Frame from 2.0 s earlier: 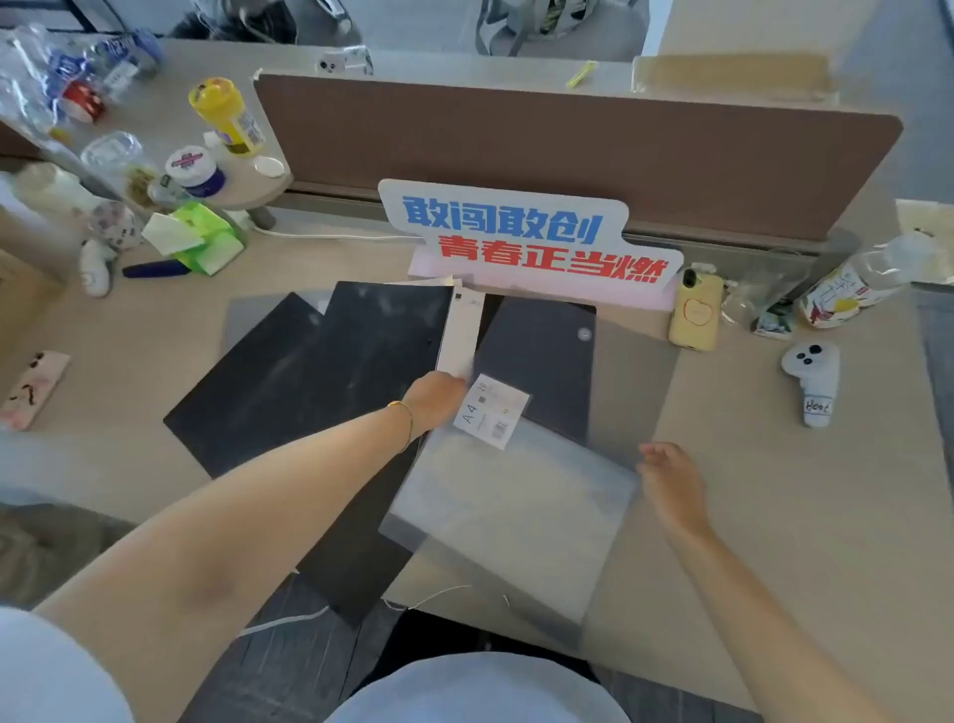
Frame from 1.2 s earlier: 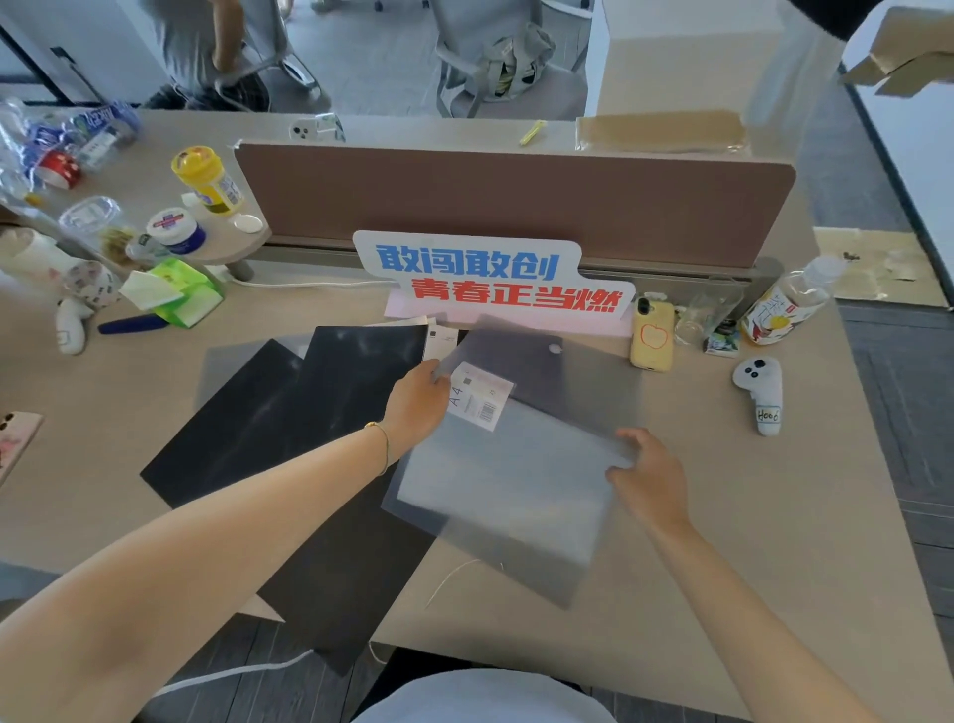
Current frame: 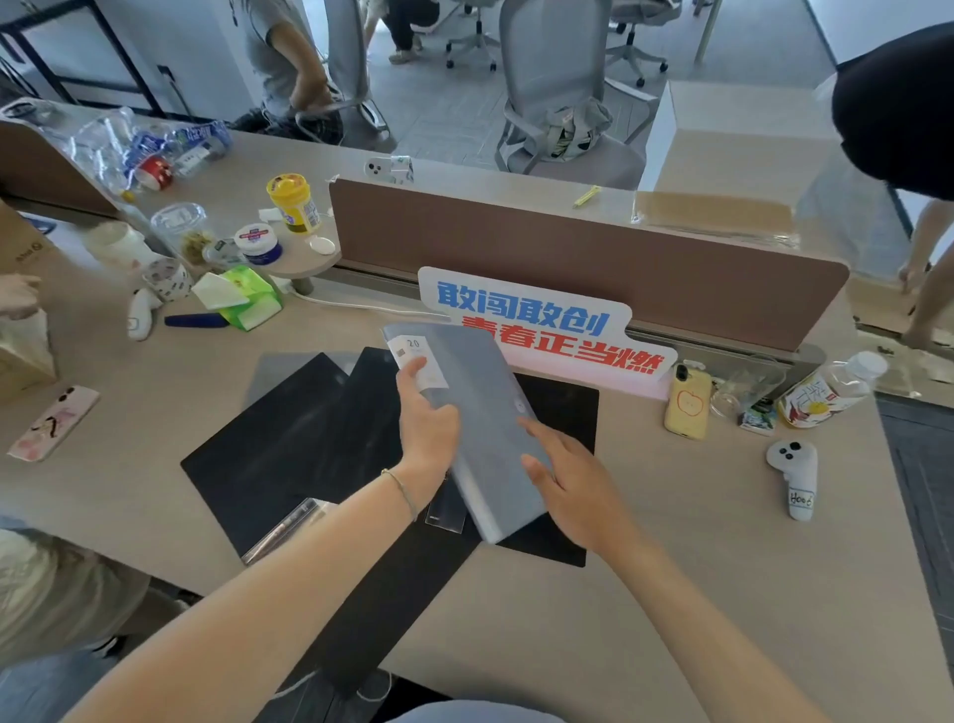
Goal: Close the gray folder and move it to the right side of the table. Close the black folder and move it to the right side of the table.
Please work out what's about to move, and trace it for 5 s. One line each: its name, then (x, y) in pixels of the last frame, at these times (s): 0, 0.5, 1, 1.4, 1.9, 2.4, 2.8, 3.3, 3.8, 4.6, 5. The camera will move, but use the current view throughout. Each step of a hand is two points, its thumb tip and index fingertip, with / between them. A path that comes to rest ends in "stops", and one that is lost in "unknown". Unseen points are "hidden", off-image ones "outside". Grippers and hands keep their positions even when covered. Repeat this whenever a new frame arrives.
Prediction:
gray translucent folder: (480, 425) (535, 469) (655, 518) (737, 593) (737, 615) (739, 612) (704, 562) stops
black folder with white spine label: (440, 484) (440, 484) (440, 484) (440, 484) (440, 484) (440, 484) (440, 484) (440, 484) (430, 396) (420, 376) (318, 358)
left hand: (461, 395)/(427, 357) (486, 424)/(476, 378) (608, 509)/(572, 425) (677, 599)/(661, 492) (685, 615)/(670, 530) (641, 547)/(641, 493) (514, 458)/(498, 413) (427, 452)/(399, 420) (479, 459)/(437, 419) (417, 416)/(406, 367) (332, 391)/(324, 337)
right hand: (521, 458)/(523, 420) (585, 464)/(601, 437) (703, 530)/(743, 466) (790, 627)/(824, 574) (767, 658)/(787, 616) (716, 570)/(719, 537) (584, 486)/(592, 447) (529, 487)/(544, 454) (512, 475)/(535, 451) (476, 449)/(500, 426) (425, 418)/(449, 405)

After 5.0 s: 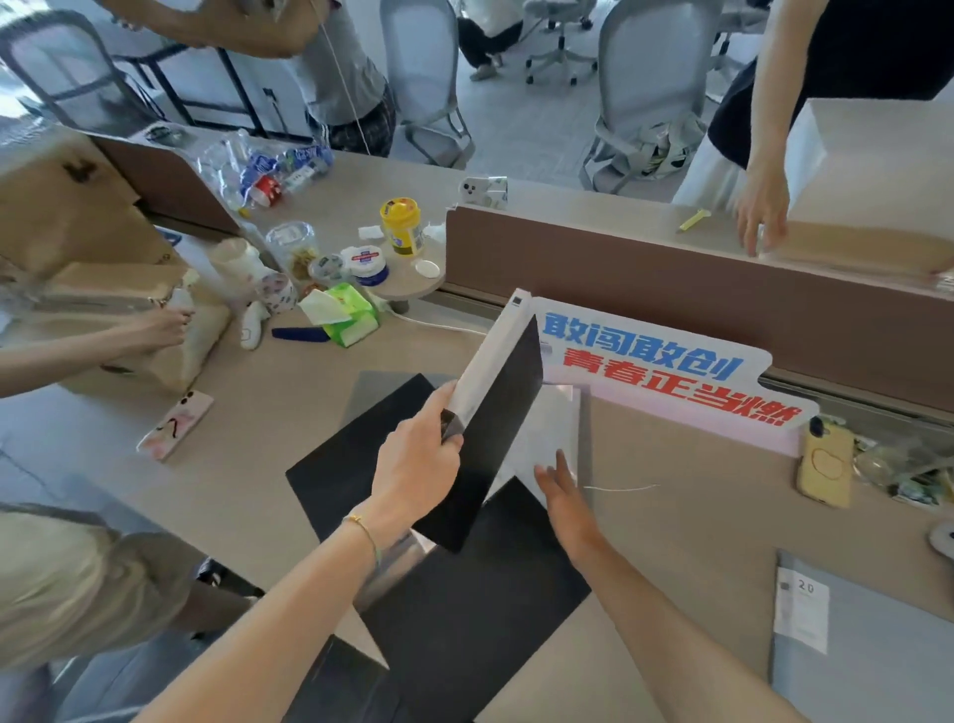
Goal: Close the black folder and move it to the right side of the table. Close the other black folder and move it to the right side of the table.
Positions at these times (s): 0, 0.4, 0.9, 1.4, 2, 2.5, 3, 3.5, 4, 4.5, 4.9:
black folder with white spine label: (484, 417) (497, 458) (668, 538) (841, 717) outside outside (833, 615) stops
black folder with white spine label: (432, 566) (432, 566) (432, 566) (432, 566) (432, 566) (432, 566) (432, 566) (439, 524) (431, 526) (400, 501) (342, 484)
left hand: (456, 431)/(451, 374) (453, 491)/(437, 429) (620, 503)/(590, 467) (775, 651)/(767, 638) (804, 670)/(796, 656) (773, 608)/(772, 549) (532, 529)/(513, 483) (426, 536)/(399, 489) (436, 536)/(397, 484) (417, 489)/(392, 445) (341, 451)/(328, 451)
right hand: (538, 462)/(559, 446) (544, 468)/(561, 437) (737, 529)/(775, 488) outside outside (884, 668)/(938, 617) (625, 575)/(647, 510) (505, 488)/(501, 454) (498, 458)/(487, 441) (460, 409)/(453, 387) (423, 389)/(420, 368)

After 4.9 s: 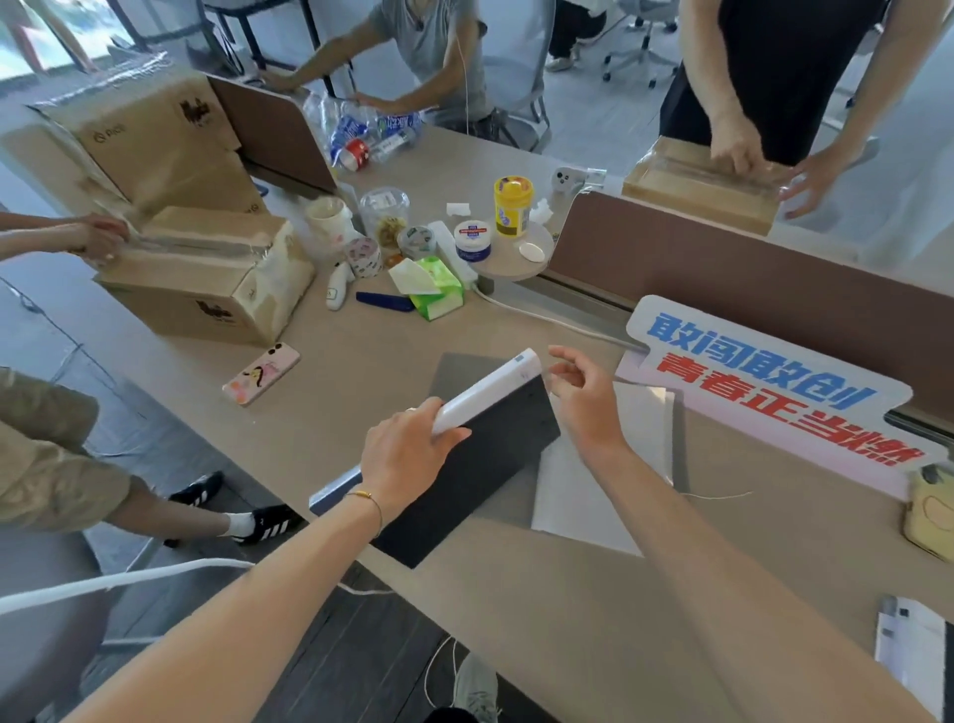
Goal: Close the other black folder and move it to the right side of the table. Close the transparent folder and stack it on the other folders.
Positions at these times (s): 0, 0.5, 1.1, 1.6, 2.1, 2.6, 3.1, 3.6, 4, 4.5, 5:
black folder with white spine label: (455, 455) (449, 444) (713, 546) outside outside outside outside outside stops
transparent folder with white pages: (574, 470) (574, 470) (574, 470) (574, 470) (574, 470) (574, 470) (574, 470) (574, 470) (574, 470) (541, 436) (556, 423)
left hand: (462, 421)/(445, 420) (407, 403)/(383, 435) (669, 471)/(653, 469) (879, 635)/(873, 644) outside outside/(902, 670) (919, 683)/(873, 630) (696, 511)/(685, 469) (492, 452)/(480, 426) (423, 444)/(426, 447) (454, 401)/(463, 387)
right hand: (552, 372)/(548, 350) (532, 442)/(540, 415) (806, 530)/(848, 504) outside outside outside outside (830, 564)/(843, 524) (673, 507)/(678, 479) (652, 514)/(660, 487) (660, 519)/(667, 479)

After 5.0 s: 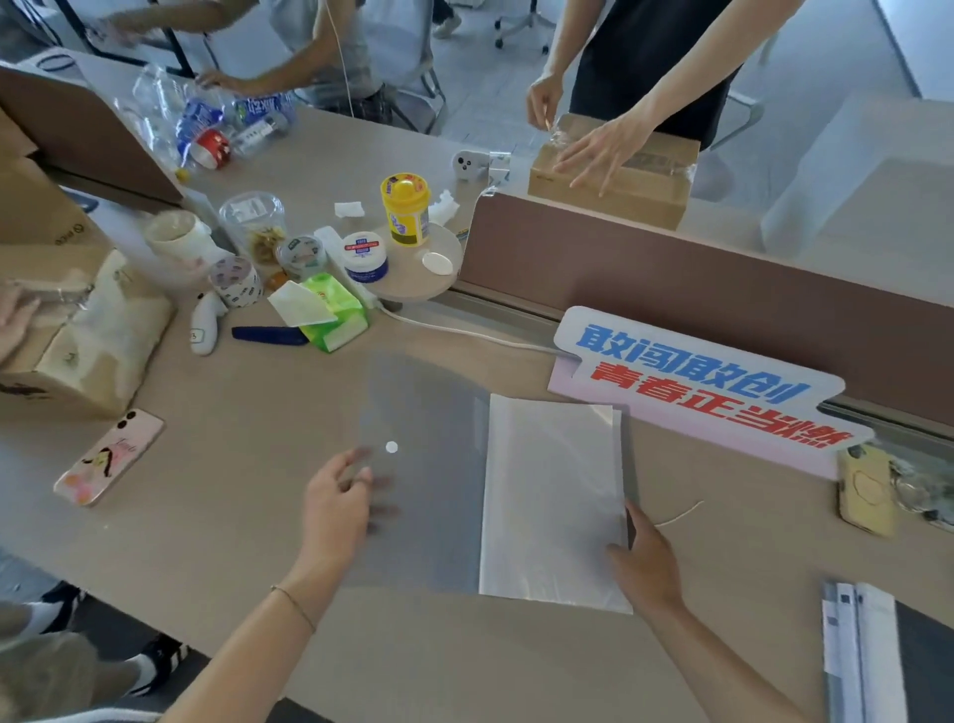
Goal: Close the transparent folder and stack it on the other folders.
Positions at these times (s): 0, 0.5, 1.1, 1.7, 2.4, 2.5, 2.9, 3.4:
transparent folder with white pages: (489, 492) (549, 499) (564, 489) (779, 593) outside outside outside outside
left hand: (363, 472)/(372, 453) (597, 509)/(587, 487) (545, 496)/(528, 470) (686, 546)/(696, 526) outside/(911, 699) outside/(909, 703) outside/(887, 689) outside/(851, 702)
right hand: (616, 557)/(616, 506) (649, 507)/(635, 500) (625, 492)/(616, 484) outside outside outside outside outside

